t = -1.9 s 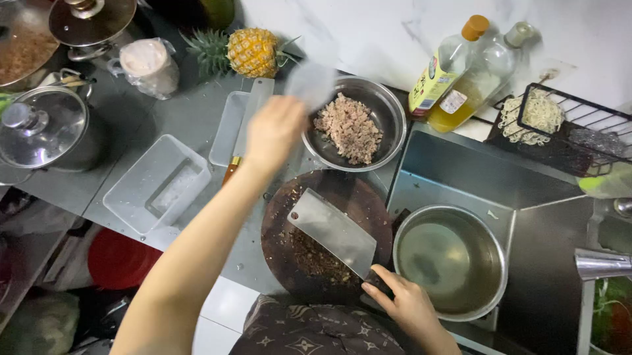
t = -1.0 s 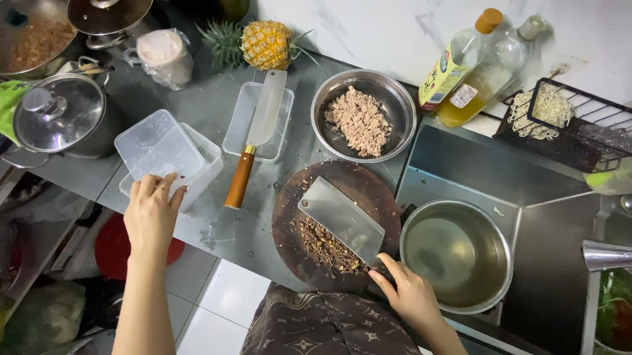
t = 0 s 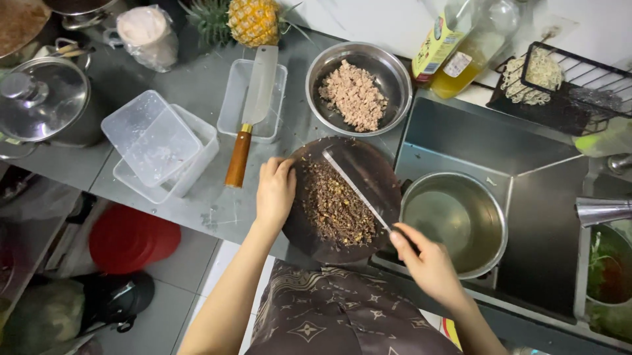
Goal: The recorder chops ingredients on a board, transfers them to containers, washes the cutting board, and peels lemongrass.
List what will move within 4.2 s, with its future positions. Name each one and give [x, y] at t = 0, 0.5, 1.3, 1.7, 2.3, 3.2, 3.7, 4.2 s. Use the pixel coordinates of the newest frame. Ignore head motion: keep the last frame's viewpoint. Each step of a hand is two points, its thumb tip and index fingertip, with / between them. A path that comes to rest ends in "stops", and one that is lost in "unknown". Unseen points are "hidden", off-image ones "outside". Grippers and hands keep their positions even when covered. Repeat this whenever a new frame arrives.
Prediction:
steel mixing bowl: [358, 89] [358, 89] [371, 75] stops
left hand: [292, 171]/[291, 162] [311, 161]/[311, 157] [315, 112]/[315, 106] [316, 119]/[315, 115] [305, 130]/[307, 125] [262, 173]/[263, 171] [261, 154]/[262, 155] [276, 155]/[275, 153]
right hand: [397, 239]/[397, 226] [393, 240]/[393, 231] [386, 245]/[391, 238] [386, 243]/[390, 234] stops

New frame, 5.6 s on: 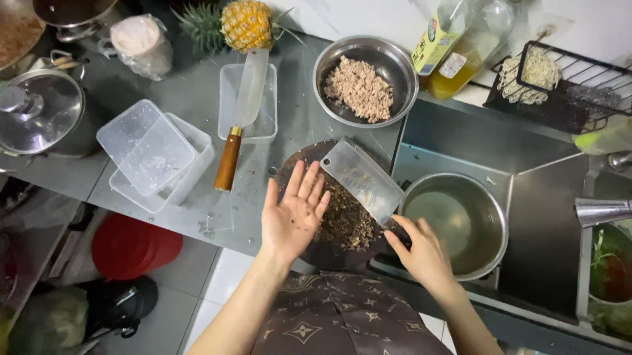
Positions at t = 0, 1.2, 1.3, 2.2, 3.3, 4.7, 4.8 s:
wooden-handled knife: [245, 106] [245, 106] [245, 106] [229, 108] [150, 146] stops
left hand: [270, 178]/[303, 160] [278, 179]/[296, 167] [283, 173]/[296, 162] [222, 174]/[203, 176] [298, 193]/[295, 169] [259, 128]/[217, 132] [259, 134]/[222, 135]
right hand: [389, 235]/[396, 216] [344, 225]/[344, 216] [342, 226]/[343, 216] [360, 222]/[365, 222] [343, 211]/[341, 200] [382, 100]/[384, 95] [372, 98]/[381, 85]

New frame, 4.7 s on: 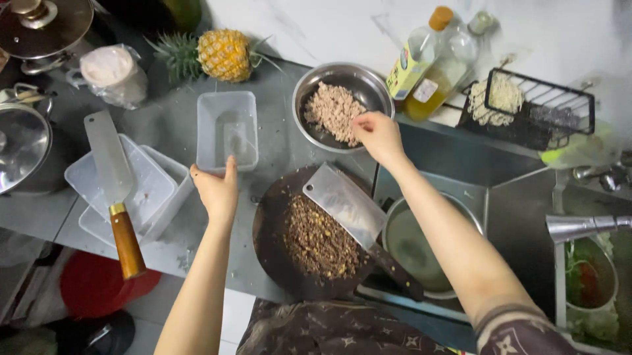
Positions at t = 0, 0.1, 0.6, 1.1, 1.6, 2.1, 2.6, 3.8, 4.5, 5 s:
small clear plastic container: [227, 132] [227, 136] [254, 146] [247, 147] [247, 147] [237, 146] [235, 143] [245, 135] stops
handful of minced meat: hidden hidden [341, 120] [349, 102] [245, 111] [245, 147] stops
left hand: [231, 158]/[187, 164] [232, 164]/[192, 167] [234, 178]/[204, 157] [233, 171]/[200, 157] [231, 171]/[199, 158] [230, 171]/[198, 159] [223, 167]/[201, 161] [254, 218]/[246, 201] [268, 215]/[265, 197] [254, 224]/[250, 204]
right hand: [354, 127]/[356, 122] [345, 124]/[352, 111] [337, 137]/[337, 108] [347, 110]/[356, 91] [243, 117]/[243, 109] [248, 126]/[247, 126] [254, 120]/[253, 118] [384, 278]/[378, 235] [363, 247]/[372, 219] [350, 147]/[352, 136]

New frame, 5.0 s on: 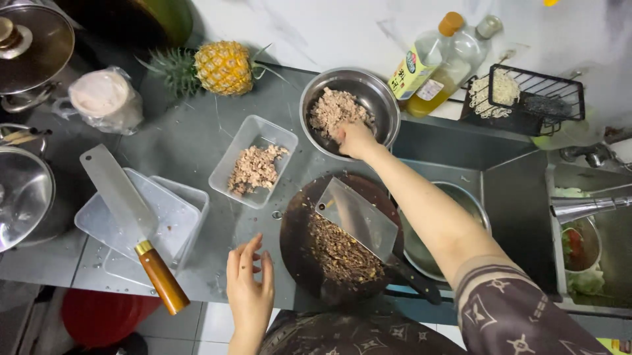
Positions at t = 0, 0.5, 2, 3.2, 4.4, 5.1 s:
black-handled cleaver: [361, 221] [361, 221] [361, 221] [396, 250] [398, 166] [390, 118]
pile of chopped dark mushrooms: [343, 254] [343, 254] [343, 254] [356, 253] [396, 161] [360, 132]
left hand: [268, 254]/[260, 235] [260, 247]/[256, 232] [287, 236]/[288, 224] [335, 241]/[327, 210] [401, 161]/[391, 134] [355, 150]/[401, 146]
right hand: [344, 151]/[344, 139] [349, 138]/[348, 130] [397, 296]/[390, 243] [426, 303]/[402, 311] [414, 217]/[386, 234] [408, 158]/[388, 176]

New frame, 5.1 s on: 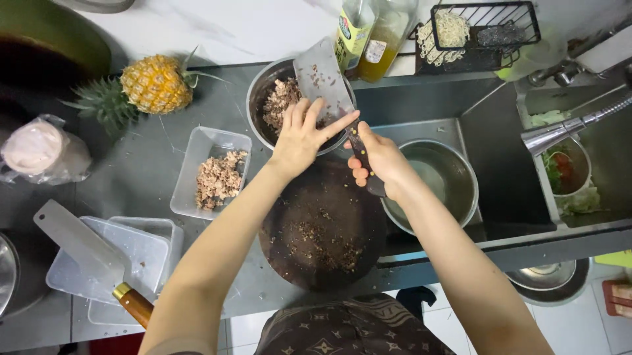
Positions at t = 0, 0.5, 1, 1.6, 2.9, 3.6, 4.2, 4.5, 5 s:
black-handled cleaver: [328, 87] [344, 101] [341, 91] [337, 97] [326, 214] [328, 238] [380, 242] [348, 240] [328, 230]
pile of chopped dark mushrooms: [299, 110] [299, 126] stops
left hand: [312, 129]/[354, 112] [304, 93]/[346, 72] [281, 60]/[293, 64] [294, 85]/[301, 83] [254, 228]/[251, 224] [260, 232]/[258, 225] [308, 245]/[298, 223] [323, 242]/[303, 214] [328, 222]/[320, 203]
right hand: [364, 123]/[351, 146] [387, 133]/[368, 158] [387, 143]/[371, 162] [376, 135]/[365, 156] [383, 239]/[379, 216] [388, 265]/[387, 244] [419, 299]/[394, 307] [366, 301]/[344, 308] [344, 286]/[321, 299]

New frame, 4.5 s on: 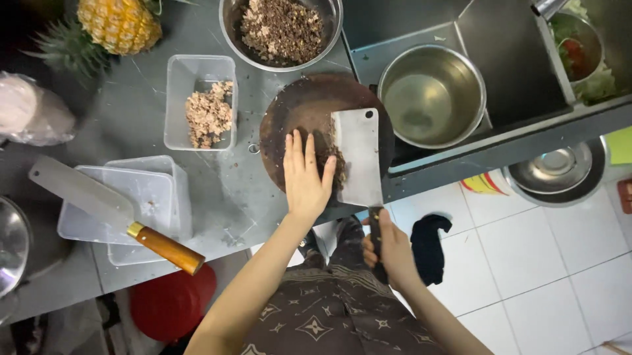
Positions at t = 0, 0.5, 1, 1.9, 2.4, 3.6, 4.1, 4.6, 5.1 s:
black-handled cleaver: [358, 161] [337, 152] [366, 66] [359, 77] [389, 55] [362, 58] [392, 118] [385, 124] [439, 110]
left hand: [333, 160]/[307, 135] [335, 140]/[324, 121] outside [363, 16]/outside [372, 78]/outside [254, 87]/[257, 87] [269, 189]/[261, 186] [267, 184]/[262, 182] [301, 163]/[299, 157]
right hand: [385, 213]/[362, 225] [360, 200]/[338, 218] [410, 126]/[381, 148] [411, 121]/[382, 148] [438, 115]/[403, 140] [419, 112]/[399, 125] [441, 158]/[414, 175] [434, 165]/[406, 182] [476, 163]/[452, 176]

